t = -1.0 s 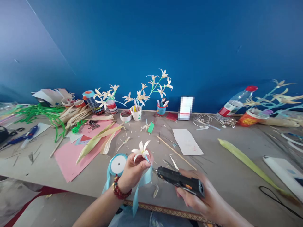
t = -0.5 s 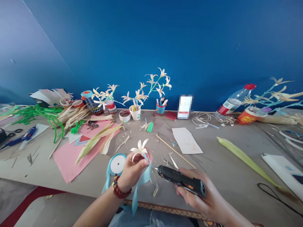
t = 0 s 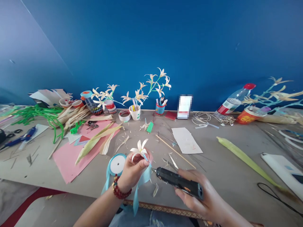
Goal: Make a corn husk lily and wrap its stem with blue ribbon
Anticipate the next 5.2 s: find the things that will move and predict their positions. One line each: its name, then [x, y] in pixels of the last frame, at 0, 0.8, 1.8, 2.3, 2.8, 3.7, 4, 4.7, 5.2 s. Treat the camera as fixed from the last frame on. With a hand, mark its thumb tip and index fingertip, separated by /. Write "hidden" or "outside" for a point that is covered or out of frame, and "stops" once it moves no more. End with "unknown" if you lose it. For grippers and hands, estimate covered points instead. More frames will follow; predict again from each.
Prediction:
white corn husk lily: [141, 151] [140, 150] [142, 155] [150, 150] [154, 151] [149, 156] [150, 156] [151, 156] [152, 157]
black hot glue gun: hidden [181, 184] [195, 158] [197, 161] [199, 165] stops
light blue ribbon: [141, 182] [141, 183] [144, 184] [146, 181] [160, 203] [169, 208] [169, 207] [164, 205] [162, 202]
left hand: [149, 161]/[148, 164] [149, 161]/[146, 164] [148, 162]/[147, 165] [151, 157]/[151, 159] [153, 158]/[154, 159] [153, 170]/[151, 171] [153, 172]/[152, 173] [153, 170]/[150, 172] [155, 170]/[153, 167]

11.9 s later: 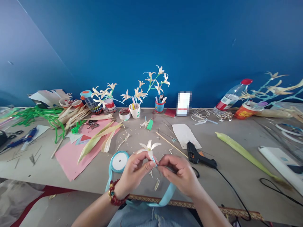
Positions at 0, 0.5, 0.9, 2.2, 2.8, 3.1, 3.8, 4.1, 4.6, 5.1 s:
white corn husk lily: [150, 150] [149, 150] [139, 152] [145, 150] [151, 148] [152, 148] [146, 158] [141, 163] [135, 165] [136, 163]
light blue ribbon: [169, 194] [171, 195] [169, 200] [171, 178] [165, 190] [163, 189] [171, 198] [160, 177] [160, 185] [159, 184]
left hand: [155, 161]/[154, 165] [155, 163]/[153, 167] [149, 157]/[149, 160] [155, 159]/[155, 161] [158, 163]/[157, 167] [159, 162]/[157, 166] [154, 162]/[156, 164] [155, 166]/[157, 167] [151, 166]/[151, 169] [148, 165]/[149, 168]
right hand: [159, 166]/[162, 172] [160, 167]/[159, 171] [163, 173]/[159, 171] [168, 169]/[163, 173] [169, 163]/[167, 166] [167, 166]/[164, 164] [164, 171]/[165, 178] [162, 181]/[163, 186] [197, 165]/[195, 161] [204, 160]/[197, 152]

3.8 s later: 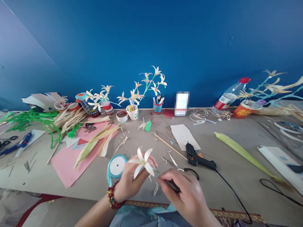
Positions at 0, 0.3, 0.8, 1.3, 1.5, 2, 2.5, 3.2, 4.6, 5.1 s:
white corn husk lily: [143, 164] [137, 170] [131, 173] [132, 170] [134, 169] [137, 163] [136, 167] [138, 169] stops
black hot glue gun: [197, 158] [197, 158] [197, 158] [197, 157] [203, 148] [225, 154] [186, 189] stops
light blue ribbon: [169, 207] [157, 185] [157, 194] [157, 192] [157, 192] [157, 189] [158, 193] stops
left hand: [151, 168]/[154, 170] [152, 173]/[154, 174] [148, 174]/[148, 176] [145, 172]/[147, 175] [146, 170]/[150, 174] [148, 167]/[149, 172] [149, 170]/[149, 173] [153, 171]/[152, 174] [154, 172]/[153, 175] [151, 171]/[151, 174]
right hand: [162, 178]/[163, 185] [159, 189]/[160, 194] [196, 168]/[194, 164] [203, 162]/[197, 153] [208, 156]/[200, 148] [212, 154]/[206, 161] [179, 192]/[177, 187] [177, 191]/[182, 198] stops

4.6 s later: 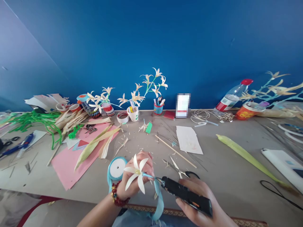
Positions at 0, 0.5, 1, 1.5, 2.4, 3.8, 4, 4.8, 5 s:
white corn husk lily: [139, 172] [138, 172] [137, 172] [140, 165] [146, 152] [152, 143] [152, 145] [152, 149] [151, 149]
black hot glue gun: [186, 195] [186, 195] [186, 195] [194, 166] [199, 157] stops
light blue ribbon: [160, 200] [160, 199] [159, 199] [158, 194] [157, 186] [161, 199] [161, 195] [158, 190] [157, 192]
right hand: [178, 195]/[183, 204] [179, 194]/[184, 204] [178, 196]/[184, 206] [195, 171]/[192, 164] [164, 154]/[159, 162] [159, 164]/[160, 163] [160, 163]/[161, 168] [157, 170]/[159, 176] [157, 172]/[157, 176]

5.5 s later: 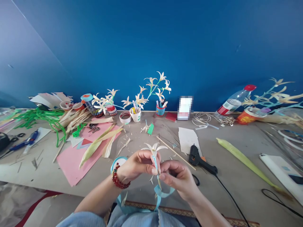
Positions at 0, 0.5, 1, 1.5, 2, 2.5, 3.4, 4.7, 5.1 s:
white corn husk lily: [154, 152] [157, 153] [155, 152] [156, 152] [156, 149] [158, 146] [155, 146] [139, 177] [139, 176]
light blue ribbon: [160, 192] [161, 191] [161, 195] [161, 192] [161, 190] [162, 189] [162, 189] [166, 198] [166, 184]
left hand: [159, 173]/[157, 173] [161, 168]/[157, 168] [159, 168]/[157, 171] [160, 166]/[158, 166] [160, 163]/[158, 166] [161, 162]/[158, 164] [160, 165]/[156, 166] [152, 174]/[158, 173] [152, 173]/[157, 173]
right hand: [159, 175]/[160, 177] [160, 170]/[162, 173] [160, 174]/[163, 176] [160, 168]/[164, 173] [160, 170]/[163, 171] [161, 165]/[166, 171] [161, 166]/[163, 172] [170, 179]/[167, 182] [174, 197]/[169, 184]

